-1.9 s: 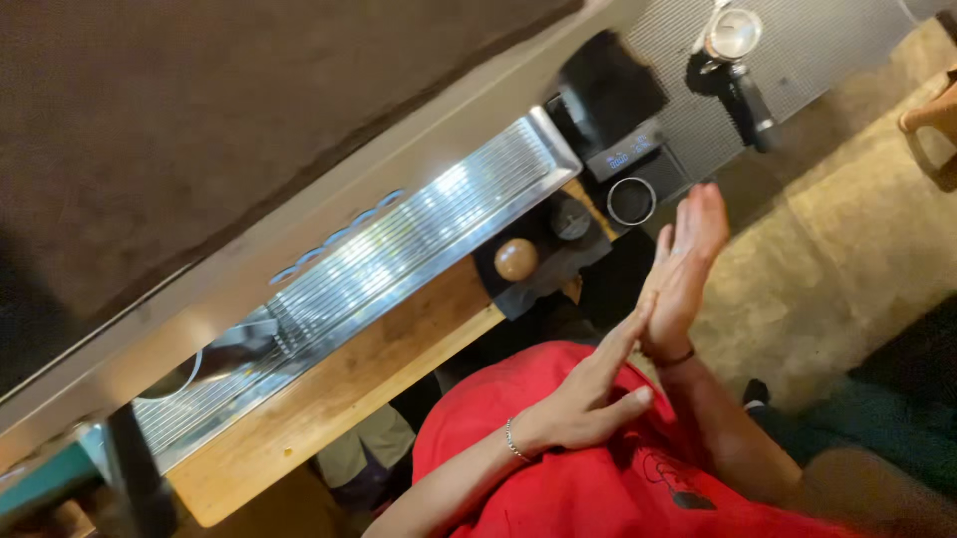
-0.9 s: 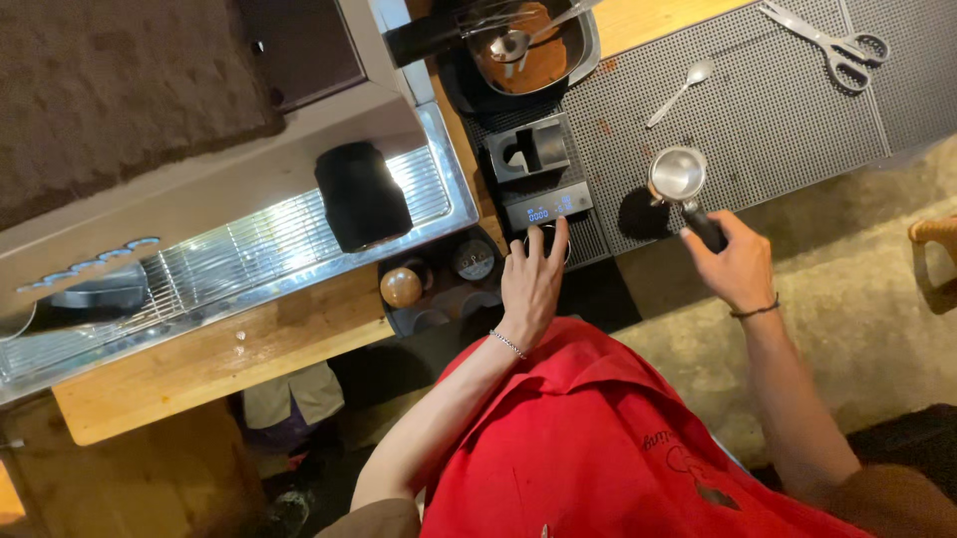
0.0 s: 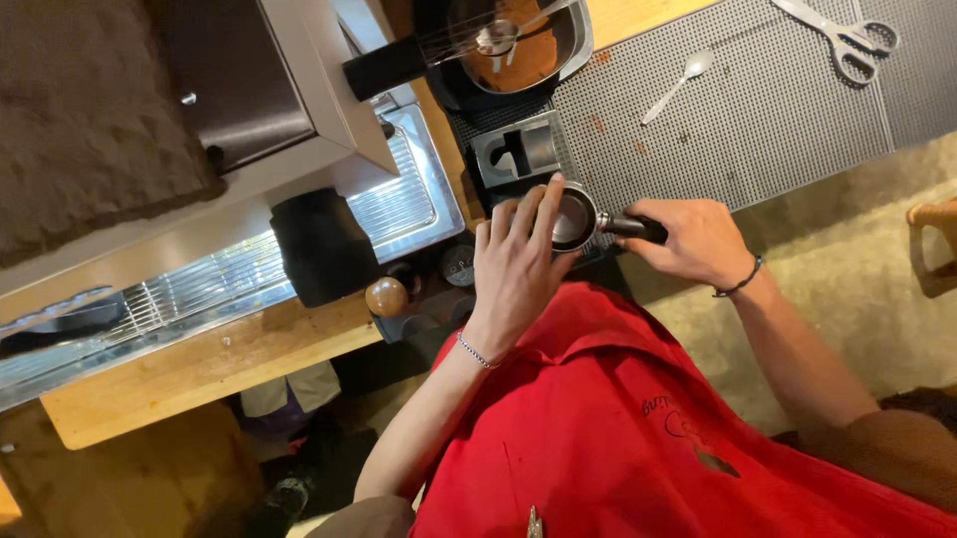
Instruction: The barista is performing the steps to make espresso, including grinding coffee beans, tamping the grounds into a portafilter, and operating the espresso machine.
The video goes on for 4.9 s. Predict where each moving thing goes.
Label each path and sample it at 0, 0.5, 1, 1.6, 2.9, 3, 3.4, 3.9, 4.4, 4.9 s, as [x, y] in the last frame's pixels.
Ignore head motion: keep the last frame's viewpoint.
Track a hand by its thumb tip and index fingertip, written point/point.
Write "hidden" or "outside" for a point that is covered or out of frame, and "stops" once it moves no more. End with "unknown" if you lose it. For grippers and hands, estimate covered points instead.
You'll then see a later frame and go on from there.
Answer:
steel portafilter with black handle: [603, 223] [552, 145] [540, 150] [542, 151] [539, 153] [547, 143] outside outside outside outside
black metal dosing ring: [565, 215] [515, 130] [500, 151] [501, 151] [501, 145] [509, 125] outside outside outside outside
left hand: [574, 252]/[558, 178] [581, 268]/[574, 222] [579, 265]/[577, 203] [560, 267]/[591, 220] [558, 276]/[595, 228] [557, 275]/[595, 228] [560, 258]/[593, 224] [564, 270]/[592, 225] [556, 268]/[590, 225] [565, 277]/[580, 225]
right hand: [629, 244]/[630, 219] [570, 162]/[576, 140] [565, 149]/[574, 134] [601, 105]/[595, 99] [569, 170]/[590, 162] [576, 171]/[590, 170] [539, 36]/[550, 44] outside/[518, 6] [516, 12]/[527, 11] [622, 44]/[634, 18]

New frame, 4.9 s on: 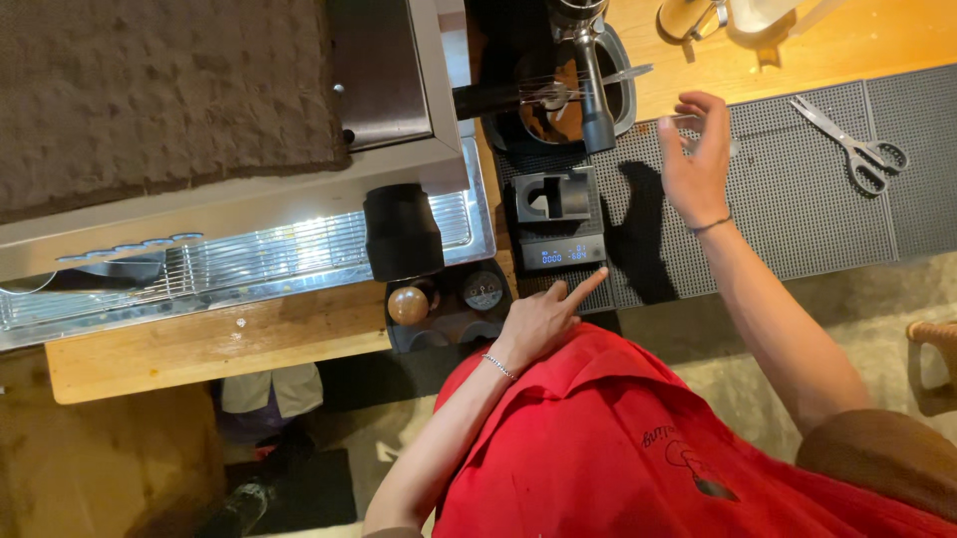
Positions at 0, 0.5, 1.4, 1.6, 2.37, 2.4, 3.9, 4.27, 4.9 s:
left hand: [579, 319]/[601, 272] [463, 352]/[462, 367] [344, 307]/[331, 305] [345, 301]/[337, 295] [318, 326]/[318, 333] [307, 330]/[307, 338] [186, 345]/[183, 349] [185, 345]/[190, 345] [191, 342]/[191, 334]
right hand: [666, 120]/[680, 100] [660, 243]/[680, 220] [648, 247]/[658, 239] [650, 251]/[660, 242] [433, 404]/[434, 390] [418, 412]/[415, 399] [281, 343]/[287, 323] [275, 342]/[281, 322] [268, 344]/[279, 325]

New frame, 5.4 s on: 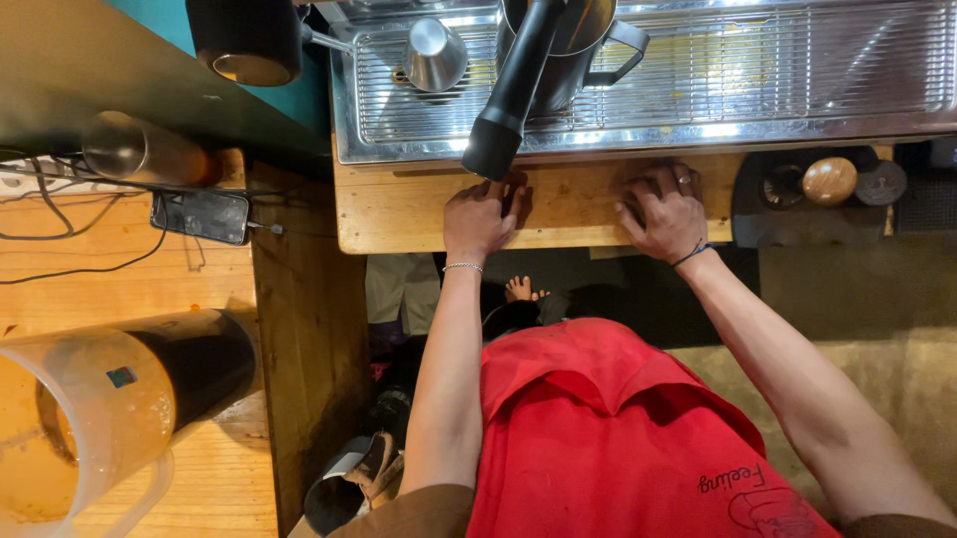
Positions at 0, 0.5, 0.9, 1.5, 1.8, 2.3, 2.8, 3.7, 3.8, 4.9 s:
left hand: [525, 196]/[504, 189] [520, 201]/[504, 187] [520, 199]/[503, 185] [521, 197]/[505, 182] [522, 197]/[502, 187] [522, 199]/[501, 193] [519, 208]/[500, 210] [515, 203]/[502, 183] [516, 201]/[501, 187] [516, 201]/[502, 176]

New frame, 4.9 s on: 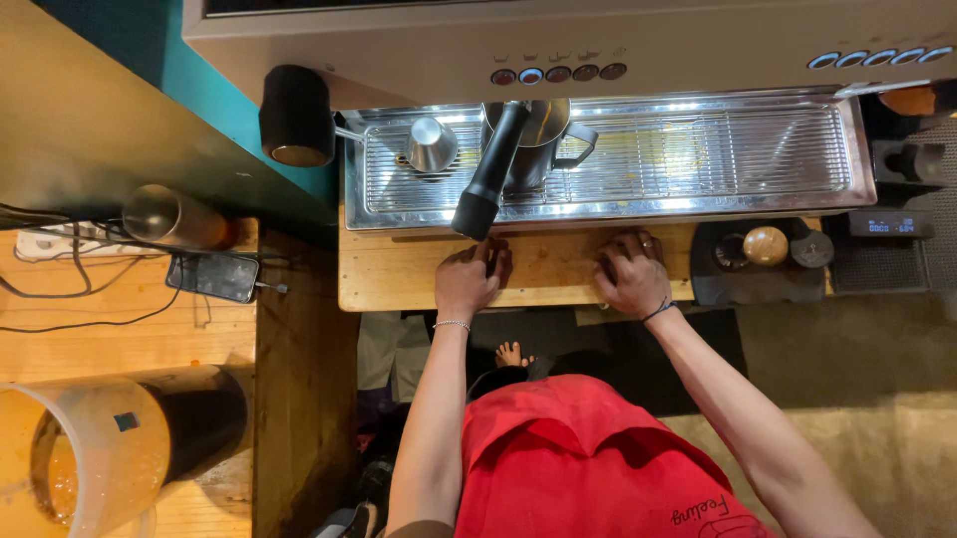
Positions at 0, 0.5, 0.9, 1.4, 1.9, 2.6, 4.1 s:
stainless steel pitcher: [532, 143] [532, 143] [532, 143] [532, 143] [532, 143] [530, 140] [627, 134]
steel portafilter with black handle: [501, 146] [501, 146] [501, 146] [501, 146] [501, 146] [501, 146] [461, 134]
left hand: [501, 265]/[489, 243] [497, 272]/[487, 246] [500, 273]/[487, 244] [500, 267]/[488, 243] [504, 264]/[488, 245] [504, 257]/[489, 248] [501, 310]/[490, 284]
right hand: [595, 263]/[603, 251] [595, 263]/[603, 252] [591, 262]/[601, 246] [593, 264]/[603, 251] [595, 266]/[605, 254] [592, 121]/[569, 126] [436, 111]/[447, 133]

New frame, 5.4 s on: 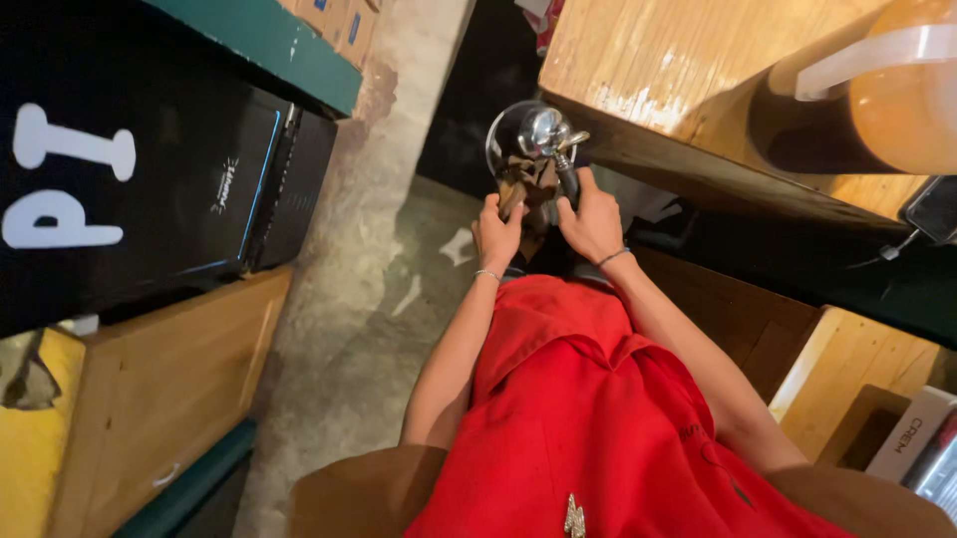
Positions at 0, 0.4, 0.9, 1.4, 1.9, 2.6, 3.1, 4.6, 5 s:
steel portafilter with black handle: [559, 152] [550, 161] [543, 171] [542, 165] [597, 190] [552, 164] [549, 176] [565, 181] [568, 187]
left hand: [521, 204]/[505, 200] [485, 204]/[489, 219] [505, 207]/[496, 205] [506, 199]/[500, 205] [518, 183]/[500, 191] [489, 202]/[478, 186] [479, 195]/[480, 184] [459, 138]/[469, 123] [475, 168]/[505, 155]
right hand: [563, 201]/[573, 184] [554, 201]/[567, 185] [551, 208]/[564, 200] [544, 200]/[555, 193] [599, 237]/[603, 237] [548, 197]/[564, 191] [553, 214]/[568, 207] [549, 222]/[547, 223] [555, 224]/[557, 225]

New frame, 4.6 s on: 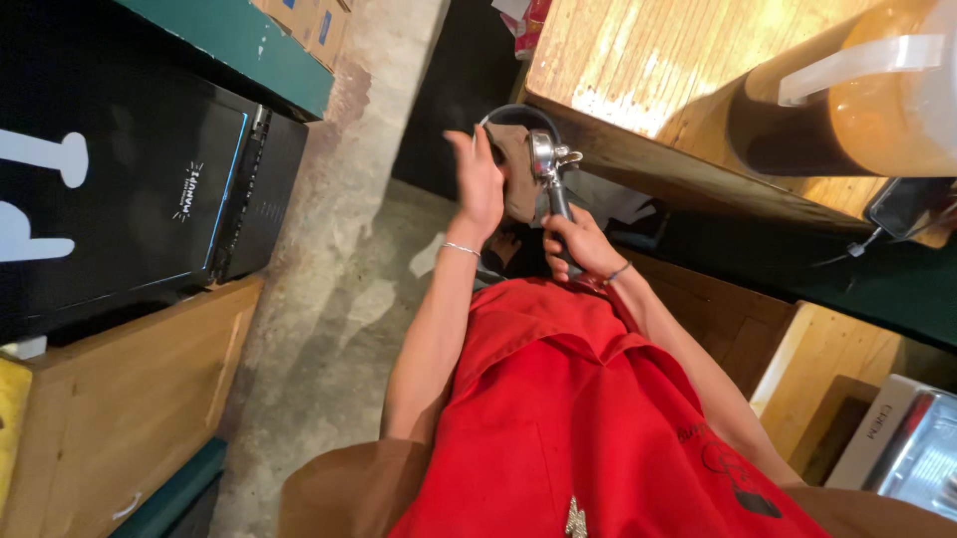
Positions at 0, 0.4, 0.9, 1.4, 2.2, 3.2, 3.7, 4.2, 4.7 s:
steel portafilter with black handle: [552, 179] [556, 185] [558, 205] [577, 192] [647, 223] outside outside outside outside
brown cleaning cloth: [516, 172] [506, 178] [536, 143] [505, 214] [499, 185] [499, 185] hidden hidden hidden
left hand: [449, 136]/[456, 121] [461, 167]/[491, 153] [517, 170]/[561, 163] [516, 180]/[531, 184] [625, 174]/[614, 178] outside outside outside outside
right hand: [541, 222]/[539, 223] [549, 223]/[550, 225] [566, 246]/[568, 246] [572, 243]/[576, 239] [613, 274]/[617, 264] outside outside outside outside

